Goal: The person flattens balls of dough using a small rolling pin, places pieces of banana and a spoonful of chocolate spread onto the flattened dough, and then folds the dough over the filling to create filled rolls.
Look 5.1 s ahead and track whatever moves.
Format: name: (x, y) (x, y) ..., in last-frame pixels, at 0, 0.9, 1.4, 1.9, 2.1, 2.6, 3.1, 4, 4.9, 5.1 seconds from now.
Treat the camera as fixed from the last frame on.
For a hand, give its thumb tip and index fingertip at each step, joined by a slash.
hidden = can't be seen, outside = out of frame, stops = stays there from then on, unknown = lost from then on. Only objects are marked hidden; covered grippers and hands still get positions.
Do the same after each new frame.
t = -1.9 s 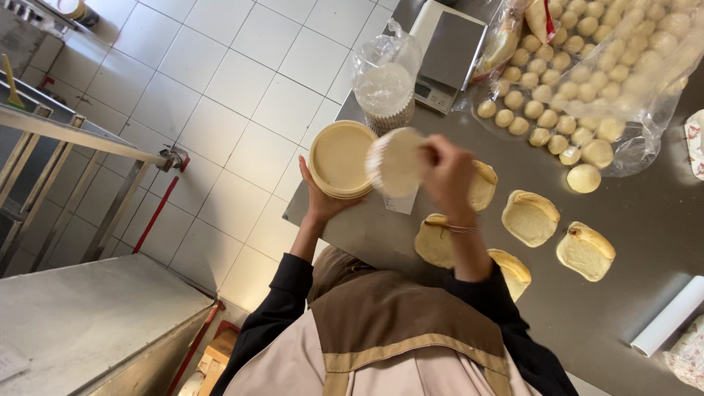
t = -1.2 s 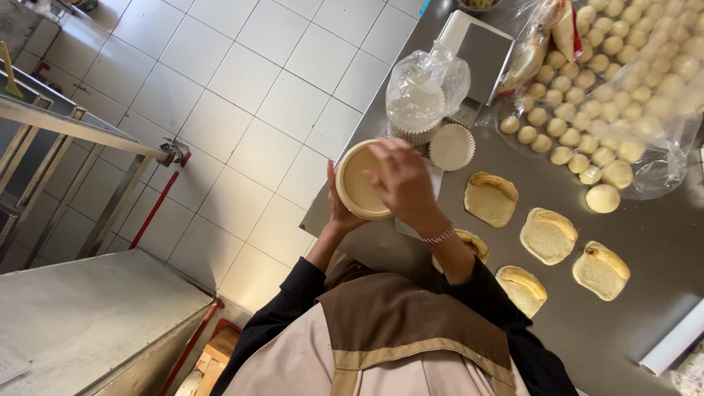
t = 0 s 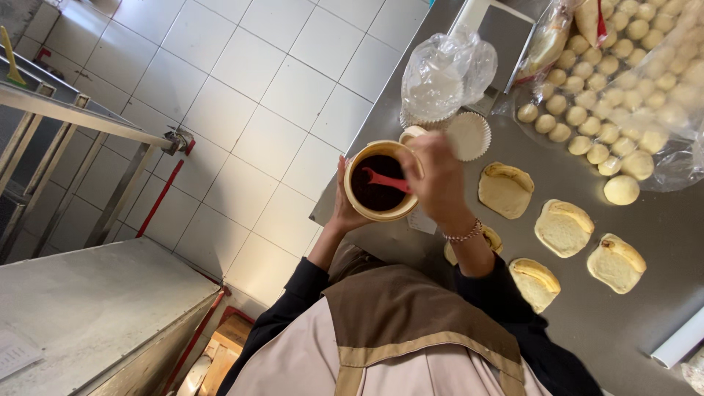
yellow tub of chocolate filling: (382, 181) (383, 173) (391, 166) stops
pink measuring spoon: (385, 180) (390, 174) (478, 191) (509, 192) (509, 188) (527, 188) (517, 183) (385, 182) (471, 242) (477, 243)
left hand: (389, 215)/(339, 160) (400, 203)/(339, 162) (402, 243)/(370, 242) (493, 219)/(497, 198) (489, 200)/(491, 178) (492, 198)/(499, 179) (490, 210)/(501, 201) (371, 220)/(340, 185) (439, 258)/(432, 237) (444, 255)/(437, 233)
right hand: (404, 150)/(419, 141) (398, 178)/(390, 173) (478, 198)/(475, 176) (508, 196)/(509, 181) (509, 193)/(509, 179) (529, 192)/(525, 184) (522, 186)/(519, 181) (394, 193)/(388, 180) (471, 248)/(472, 237) (473, 247)/(475, 238)

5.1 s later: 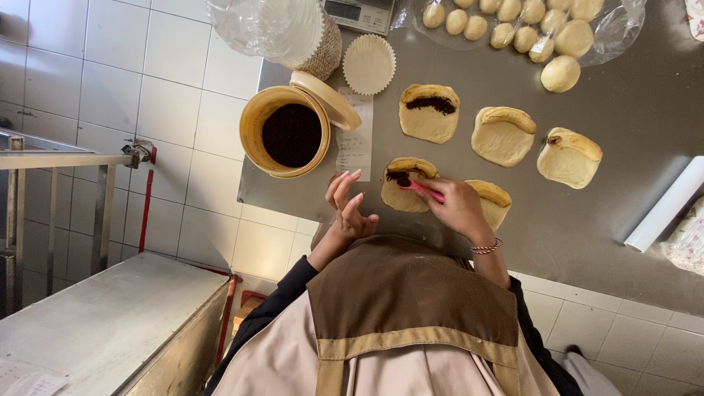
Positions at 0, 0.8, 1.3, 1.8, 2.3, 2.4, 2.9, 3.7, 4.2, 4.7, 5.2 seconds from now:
yellow tub of chocolate filling: (286, 132) (286, 132) (286, 132) (286, 132) (301, 139) (301, 137) (292, 137) stops
pink measuring spoon: (421, 188) (440, 188) (451, 190) (426, 169) (317, 131) (300, 125) (318, 140) (511, 145) (535, 147) (541, 146) (532, 139)
left hand: (376, 214)/(360, 194) (400, 199)/(399, 181) (420, 202)/(421, 185) (379, 202)/(380, 197) (328, 183)/(244, 148) (335, 179)/(238, 149) (281, 172)/(272, 170) (467, 154)/(464, 140) (480, 148)/(480, 135) (457, 141)/(459, 128) (419, 148)/(421, 136)
right hand: (416, 194)/(418, 183) (443, 193)/(441, 188) (457, 195)/(451, 190) (420, 180)/(417, 159) (319, 136)/(322, 133) (318, 143)/(316, 142) (320, 150)/(305, 134) (507, 150)/(508, 137) (532, 150)/(528, 141) (545, 150)/(537, 146) (537, 139)/(528, 140)

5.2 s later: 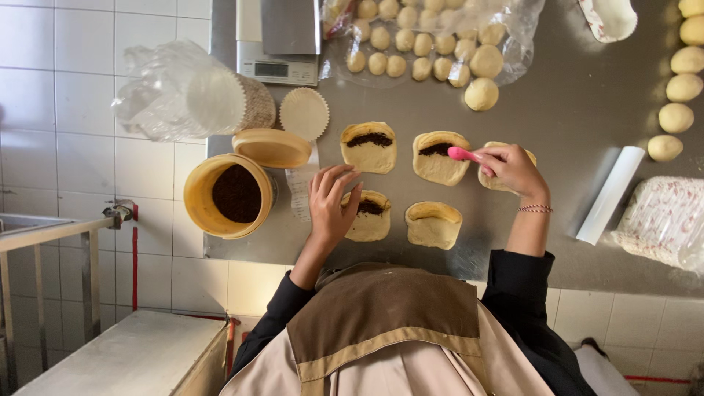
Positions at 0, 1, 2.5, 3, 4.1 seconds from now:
yellow tub of chocolate filling: (230, 196) (230, 196) (230, 196) (230, 196) (226, 178)
pink measuring spoon: (470, 157) (228, 206) (533, 172) (533, 164) hidden
left hand: (357, 185)/(355, 175) (199, 258)/(161, 228) (398, 221)/(377, 189) (397, 217)/(375, 186) (205, 200)/(157, 196)
right hand: (474, 158)/(468, 159) (235, 211)/(227, 201) (534, 176)/(531, 169) (539, 169)/(535, 164) (246, 175)/(250, 170)

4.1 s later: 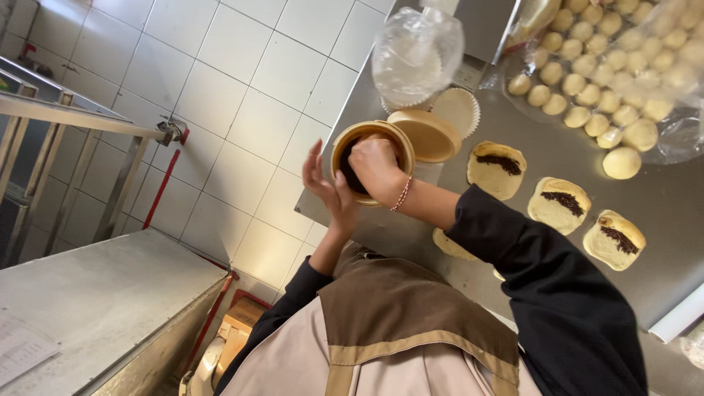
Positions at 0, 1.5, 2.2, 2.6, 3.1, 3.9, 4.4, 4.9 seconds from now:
yellow tub of chocolate filling: (371, 163) (363, 148) stops
pink measuring spoon: hidden (383, 166) (414, 195) (493, 269) (495, 271) (518, 278) (497, 263) (519, 269)
left hand: (341, 174)/(309, 156) (329, 198)/(318, 168) (378, 198)/(369, 192) (479, 236)/(485, 230) (504, 252)/(514, 247) (504, 253)/(512, 248) (504, 251)/(514, 247) (493, 243)/(500, 238)
right hand: (370, 163)/(374, 159) (383, 164)/(375, 146) (431, 205)/(440, 187) (508, 274)/(518, 260) (515, 279)/(523, 266) (538, 285)/(539, 275) (522, 270)/(524, 259) (545, 276)/(540, 270)

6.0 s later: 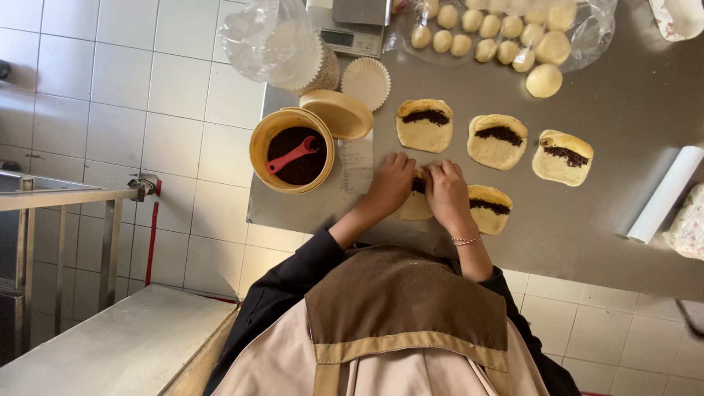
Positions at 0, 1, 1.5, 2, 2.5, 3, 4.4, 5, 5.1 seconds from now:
round cream plastic lid: (338, 113) (338, 113) (338, 113) (338, 113) (338, 113) (338, 113) (338, 113) (300, 146) (295, 143)
left hand: (407, 177)/(410, 165) (412, 188)/(411, 180) (409, 230)/(405, 208) (401, 175)/(399, 163) (424, 107)/(424, 99) (428, 110)/(424, 101) (391, 175)/(387, 162) (266, 142)/(258, 144) (262, 140)/(256, 143)
right hand: (429, 177)/(427, 167) (420, 188)/(422, 182) (419, 228)/(416, 209) (449, 177)/(456, 157) (452, 105)/(445, 89) (443, 109)/(442, 99) (397, 129)/(407, 98) (316, 124)/(323, 103) (310, 121)/(319, 104)

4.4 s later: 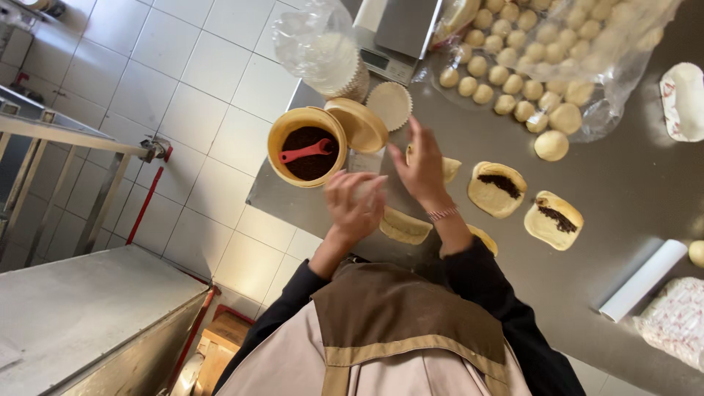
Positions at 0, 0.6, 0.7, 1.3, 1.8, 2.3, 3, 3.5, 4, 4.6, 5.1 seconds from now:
yellow tub of chocolate filling: (307, 146) (303, 146) (299, 142) (328, 161) (655, 158) (648, 131) stops
round cream plastic lid: (357, 124) (306, 141) (302, 138) (328, 160) (686, 152) (676, 124) stops
flattened dough with banana: (496, 189) (496, 189) (496, 189) (496, 189) (496, 189) (487, 184) (488, 180) (494, 181) (498, 180) (516, 186) (516, 186)
left hand: (377, 189)/(375, 174) (271, 129)/(264, 129) (268, 126)/(262, 128) (272, 132)/(282, 138) (459, 152)/(456, 145) (492, 163)/(494, 153) (488, 167)/(492, 159) (486, 207)/(487, 187) (480, 211)/(481, 188) (549, 195)/(564, 172) (543, 203)/(549, 187)
right hand: (396, 147)/(411, 121) (321, 123)/(334, 106) (316, 120)/(329, 107) (365, 151)/(367, 153) outside (509, 175)/(520, 154) (509, 179)/(511, 170) (492, 203)/(499, 191) (485, 208)/(497, 188) (577, 207)/(586, 188) (569, 210)/(575, 200)

